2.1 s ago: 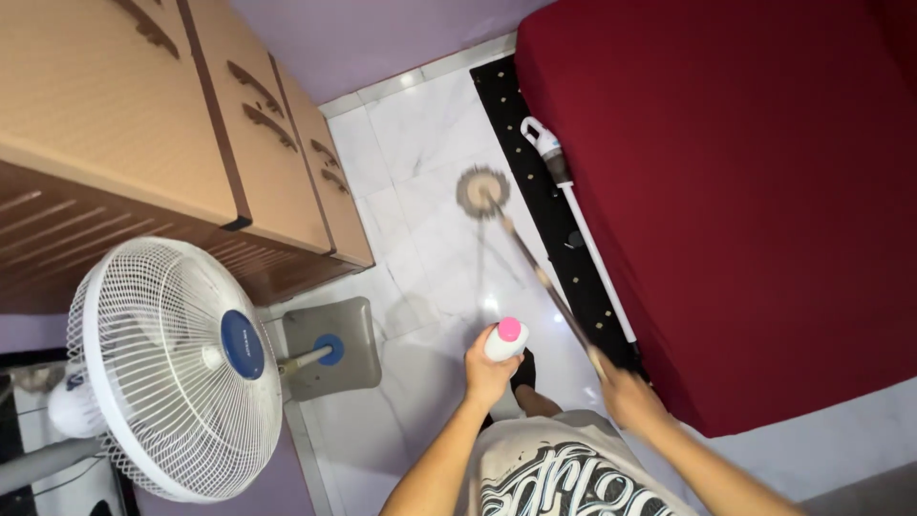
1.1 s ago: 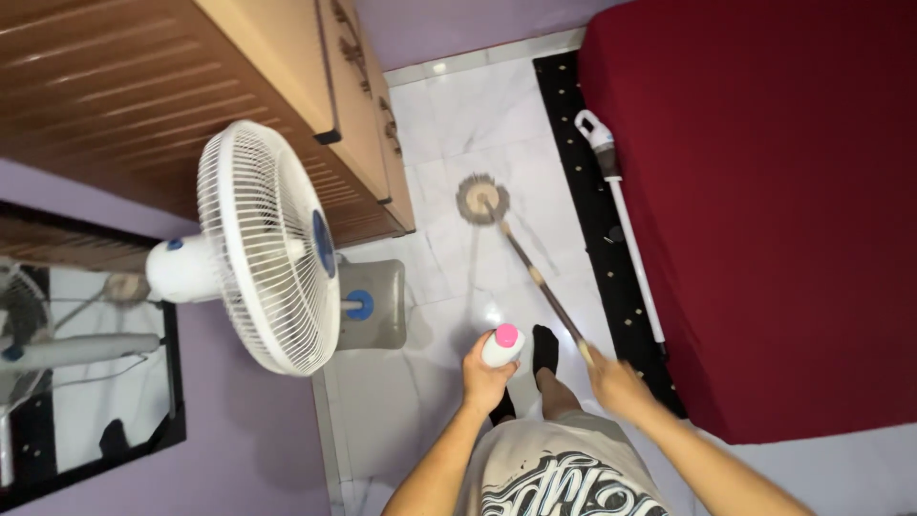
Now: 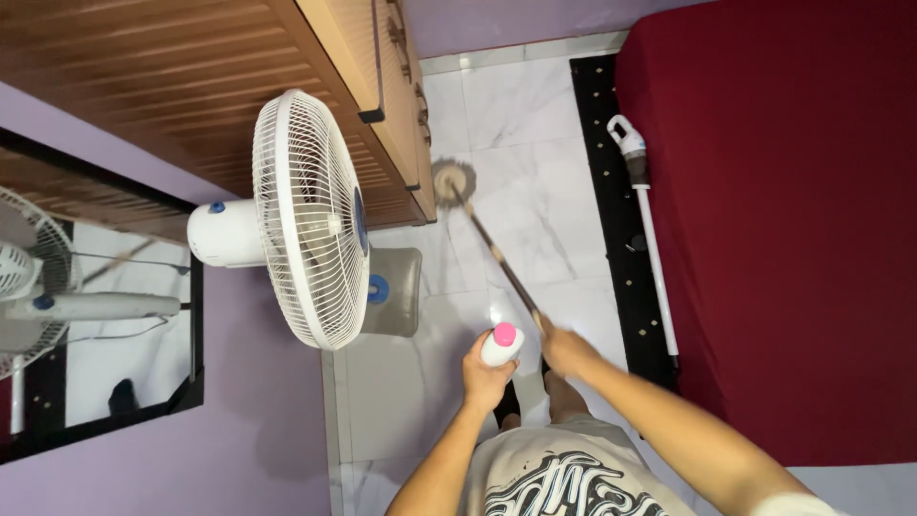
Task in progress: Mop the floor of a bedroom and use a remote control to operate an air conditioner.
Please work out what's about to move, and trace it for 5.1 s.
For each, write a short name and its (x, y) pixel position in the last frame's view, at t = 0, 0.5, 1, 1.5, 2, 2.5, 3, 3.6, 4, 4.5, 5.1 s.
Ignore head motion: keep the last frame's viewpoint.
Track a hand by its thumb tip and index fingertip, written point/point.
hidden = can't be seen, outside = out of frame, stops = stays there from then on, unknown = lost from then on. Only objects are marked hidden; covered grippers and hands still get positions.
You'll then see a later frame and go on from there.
spin mop with round head: (496, 251) (603, 350) (625, 264) (678, 395) (698, 248) (725, 439) (666, 255) (655, 459) (621, 402) outside outside
white bottle with pink cap: (502, 344) (546, 347) (574, 347) (625, 356) (654, 366) (658, 384) (639, 418) outside outside outside outside
left hand: (518, 361)/(499, 331) (555, 366)/(545, 334) (584, 369)/(573, 335) (634, 377)/(625, 344) (664, 389)/(652, 353) (668, 406)/(658, 371) (654, 440)/(639, 402) outside/(610, 502) outside outside outside
right hand: (546, 336)/(544, 314) (692, 493)/(690, 462) (668, 372)/(667, 351) outside (740, 359)/(736, 341) outside (693, 343)/(689, 324) outside (669, 509)/(666, 482) outside outside

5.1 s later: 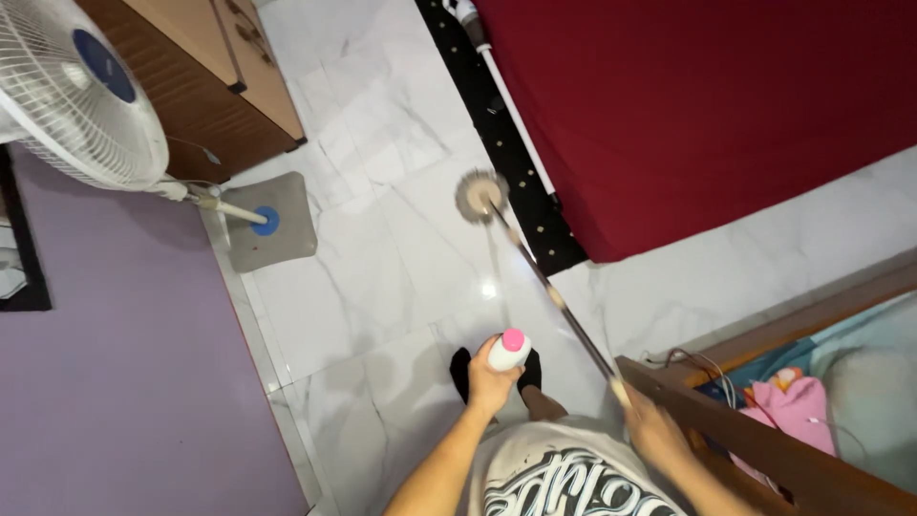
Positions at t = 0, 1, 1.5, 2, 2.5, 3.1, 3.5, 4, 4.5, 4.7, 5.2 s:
spin mop with round head: (552, 291) (512, 330) (374, 254) (339, 256) (271, 166) (301, 271) (350, 273) (421, 237) (496, 451) (501, 423) (418, 504)
white bottle with pink cap: (509, 351) (474, 370) (394, 375) (340, 352) (314, 331) (298, 298) (318, 293) (375, 300) (376, 357) (372, 388) (353, 469)
left hand: (523, 367)/(504, 336) (491, 383)/(469, 356) (413, 382)/(389, 363) (358, 359)/(334, 342) (334, 337)/(312, 329) (315, 300)/(293, 288) (333, 303)/(316, 285) (380, 318)/(376, 288) (378, 377)/(382, 342) (375, 410)/(378, 376) (356, 492)/(359, 454)
right hand: (623, 403)/(622, 377) (609, 432)/(599, 401) (449, 315)/(446, 294) (416, 297)/(419, 284) (344, 204)/(349, 195) (398, 286)/(388, 272) (450, 309)/(453, 297) (467, 337)/(477, 331) outside outside outside

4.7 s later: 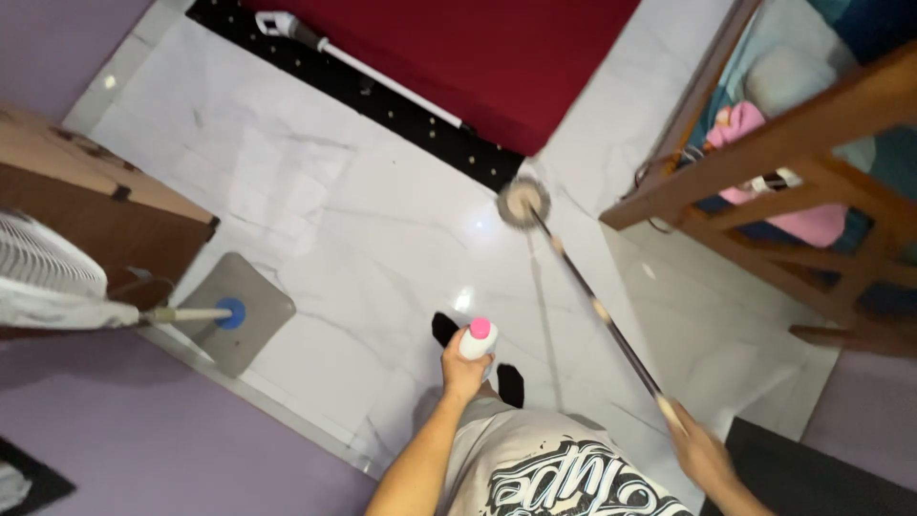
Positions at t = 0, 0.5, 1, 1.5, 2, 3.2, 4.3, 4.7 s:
spin mop with round head: (596, 304) (580, 413) (489, 383) (539, 363) (409, 345) (91, 13) outside outside
white bottle with pink cap: (477, 340) (510, 416) (503, 440) (456, 437) (383, 426) (171, 170) (5, 42) (50, 120)
left hand: (494, 355)/(475, 327) (528, 432)/(505, 402) (521, 454)/(496, 426) (476, 448)/(451, 422) (404, 430)/(373, 415) (194, 165)/(164, 163) (21, 27)/outside (64, 103)/(40, 135)
right hand: (672, 424)/(674, 404) outside/(690, 495) (596, 459)/(585, 430) (629, 460)/(624, 429) (473, 413)/(457, 400) outside outside outside

